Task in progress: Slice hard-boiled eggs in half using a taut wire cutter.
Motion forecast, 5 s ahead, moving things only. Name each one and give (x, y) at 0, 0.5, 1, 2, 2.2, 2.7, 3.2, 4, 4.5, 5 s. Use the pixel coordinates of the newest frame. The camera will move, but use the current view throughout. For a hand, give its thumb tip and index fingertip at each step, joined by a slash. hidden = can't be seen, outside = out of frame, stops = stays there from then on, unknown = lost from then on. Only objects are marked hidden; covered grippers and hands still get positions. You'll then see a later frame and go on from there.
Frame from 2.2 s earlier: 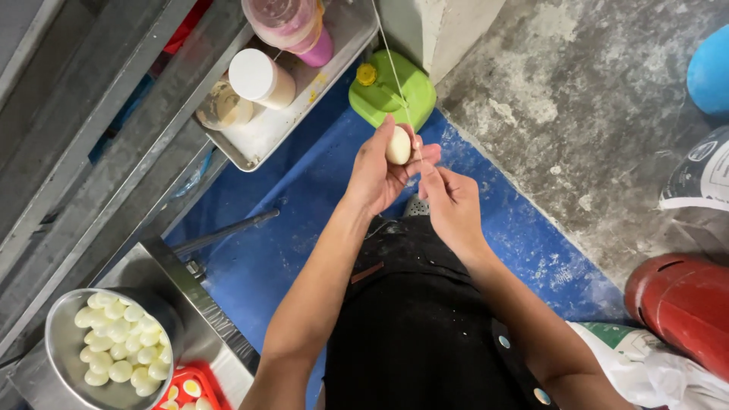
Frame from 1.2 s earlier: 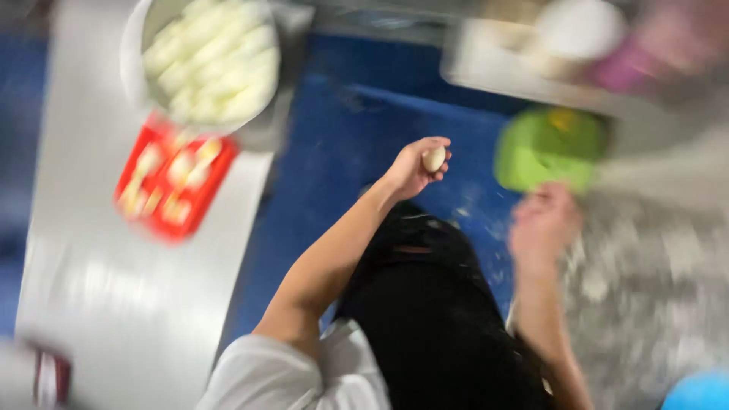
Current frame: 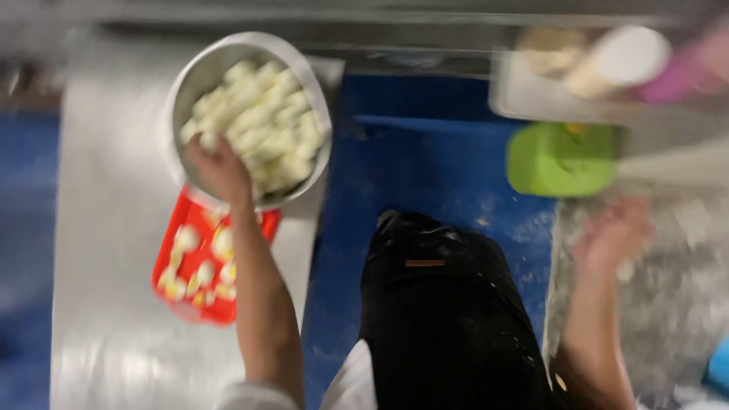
peeled boiled egg: (208, 141) (680, 215) outside outside outside (367, 209) (195, 277) stops
peeled boiled egg: hidden hidden hidden hidden hidden hidden hidden (321, 135) (697, 243) outside
left hand: (218, 135)/(199, 130) (675, 191)/(683, 197) outside outside outside (372, 204)/(367, 191) (192, 217)/(174, 210) (329, 138)/(328, 117) (707, 221)/(717, 229) outside
right hand: (636, 201)/(621, 206) (711, 259)/(674, 268) outside/(700, 282) (710, 255)/(679, 267) (678, 250)/(660, 262) (635, 150)/(611, 170) (623, 136)/(612, 143) (636, 228)/(620, 230) (706, 277)/(671, 275) (716, 277)/(679, 286)

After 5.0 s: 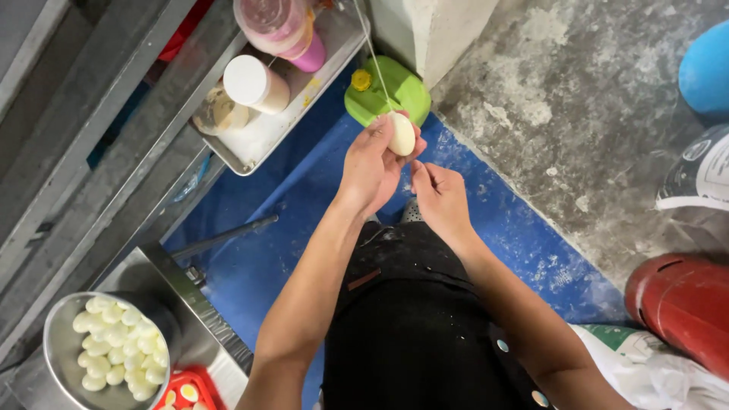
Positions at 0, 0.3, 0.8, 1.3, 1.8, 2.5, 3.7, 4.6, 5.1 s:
white cutting string: (379, 73) (381, 76) (372, 71) hidden hidden hidden (374, 97) (375, 95) hidden
peeled boiled egg: (400, 133) (385, 148) (394, 140) (349, 178) (213, 394) hidden hidden hidden hidden
peeled boiled egg: hidden hidden hidden hidden hidden (113, 382) (403, 156) (390, 158) (343, 191)
left hand: (384, 120)/(404, 117) (375, 116)/(398, 129) (394, 107)/(406, 131) (344, 153)/(359, 155) (209, 387)/(202, 396) (132, 357)/(108, 364) (386, 145)/(407, 143) (391, 135)/(405, 156) (346, 177)/(366, 165)
right hand: (416, 165)/(414, 186) (416, 171)/(415, 196) (409, 169)/(406, 192) (372, 182)/(371, 196) (298, 147)/(304, 162) (329, 154)/(332, 170) (411, 187)/(406, 206) (404, 189)/(402, 213) (377, 192)/(375, 207)

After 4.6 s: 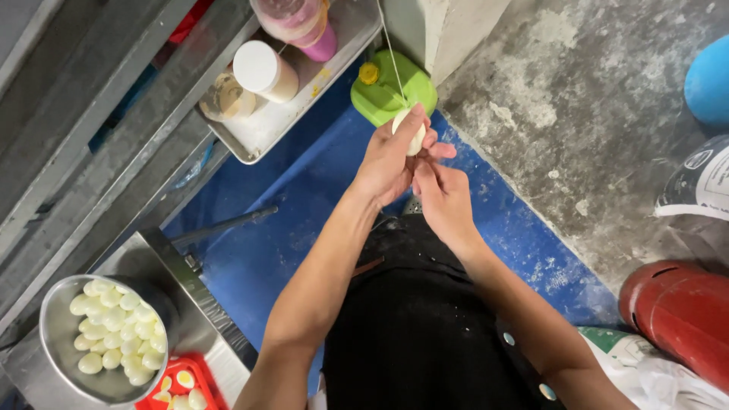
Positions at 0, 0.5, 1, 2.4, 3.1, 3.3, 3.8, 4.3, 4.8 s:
white cutting string: (396, 71) hidden hidden (380, 126) (390, 83) (388, 84) (392, 90) hidden hidden
peeled boiled egg: (409, 132) (357, 168) (196, 368) hidden hidden hidden hidden hidden hidden
peeled boiled egg: hidden hidden hidden (309, 187) (410, 140) (400, 145) (405, 146) (338, 180) (212, 382)
left hand: (412, 109)/(425, 131) (362, 152)/(381, 143) (196, 358)/(183, 371) (291, 181)/(306, 169) (394, 126)/(418, 132) (381, 121)/(411, 132) (410, 121)/(421, 141) (338, 167)/(360, 153) (214, 376)/(201, 383)
right hand: (419, 167)/(416, 191) (391, 170)/(388, 185) (314, 134)/(323, 150) (389, 171)/(383, 193) (423, 174)/(421, 197) (424, 174)/(422, 198) (418, 177)/(414, 203) (378, 181)/(373, 199) (321, 122)/(316, 139)

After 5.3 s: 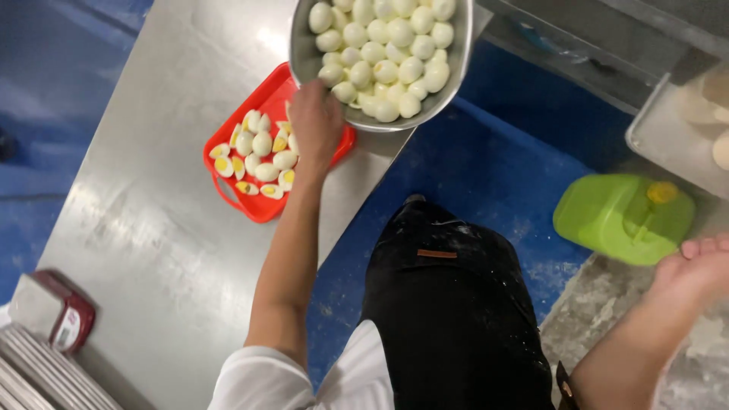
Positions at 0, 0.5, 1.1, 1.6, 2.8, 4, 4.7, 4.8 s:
peeled boiled egg: hidden (354, 57) outside outside outside (294, 115) stops
peeled boiled egg: hidden hidden hidden hidden hidden hidden (535, 84) (648, 172)
left hand: (334, 97)/(326, 86) (371, 63)/(353, 53) outside outside outside (345, 77)/(340, 57) (542, 101)/(540, 74) (653, 179)/(665, 161)
right hand: outside/(728, 254) outside/(717, 298) outside outside outside outside/(727, 239) (717, 309)/(680, 303) (728, 324)/(685, 316)

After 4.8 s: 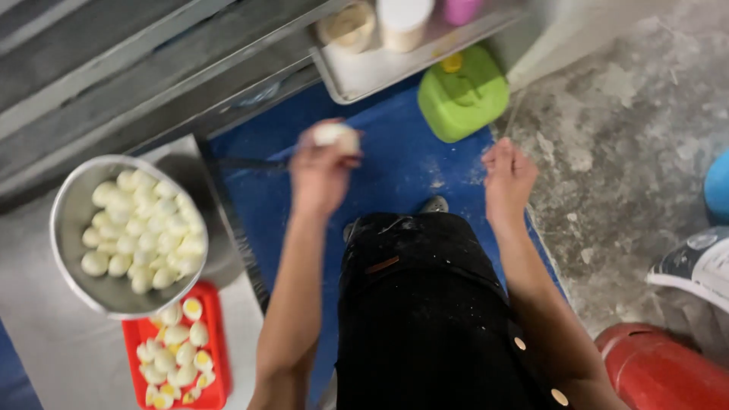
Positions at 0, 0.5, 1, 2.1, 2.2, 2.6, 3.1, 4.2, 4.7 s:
white cutting string: (516, 102) (580, 63) (565, 57) hidden hidden hidden hidden (528, 119) (567, 77)
peeled boiled egg: (335, 138) (561, 130) (557, 123) (478, 147) (436, 157) (220, 300) hidden hidden hidden
peeled boiled egg: hidden hidden hidden hidden hidden hidden hidden (418, 150) (554, 142)
left hand: (339, 140)/(337, 121) (555, 110)/(570, 114) (554, 96)/(570, 110) (483, 132)/(495, 127) (445, 140)/(448, 141) (223, 288)/(204, 297) (130, 300)/(115, 300) (402, 133)/(419, 130) (549, 122)/(564, 130)
right hand: (504, 140)/(486, 160) (570, 153)/(545, 173) (557, 153)/(538, 174) (509, 146)/(493, 172) (487, 141)/(478, 162) (436, 96)/(433, 120) (460, 95)/(454, 103) (518, 160)/(502, 179) (554, 172)/(534, 192)

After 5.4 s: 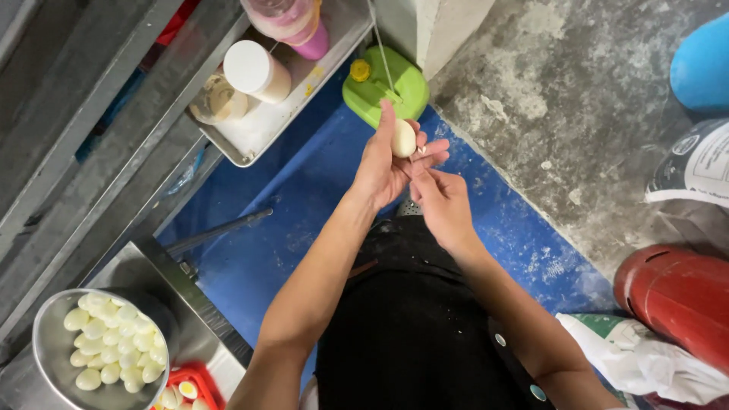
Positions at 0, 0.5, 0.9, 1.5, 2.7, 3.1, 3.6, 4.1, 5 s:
white cutting string: (387, 73) (389, 74) hidden hidden (368, 149) (377, 123) (390, 84) (391, 93) hidden
peeled boiled egg: (402, 138) (404, 142) (274, 307) outside hidden hidden hidden hidden hidden
peeled boiled egg: hidden hidden hidden hidden (81, 325) (375, 169) (412, 149) (398, 158) (327, 212)
left hand: (381, 106)/(414, 129) (418, 130)/(424, 139) (340, 176)/(347, 168) outside (60, 337)/(64, 323) (360, 161)/(375, 150) (400, 137)/(417, 128) (379, 127)/(411, 144) (332, 200)/(336, 194)
right hand: (418, 167)/(414, 196) (416, 166)/(410, 186) (367, 173)/(366, 190) (335, 122)/(344, 132) (374, 180)/(367, 185) (415, 181)/(407, 200) (426, 183)/(420, 205) (424, 189)/(418, 215) (364, 183)/(363, 199)

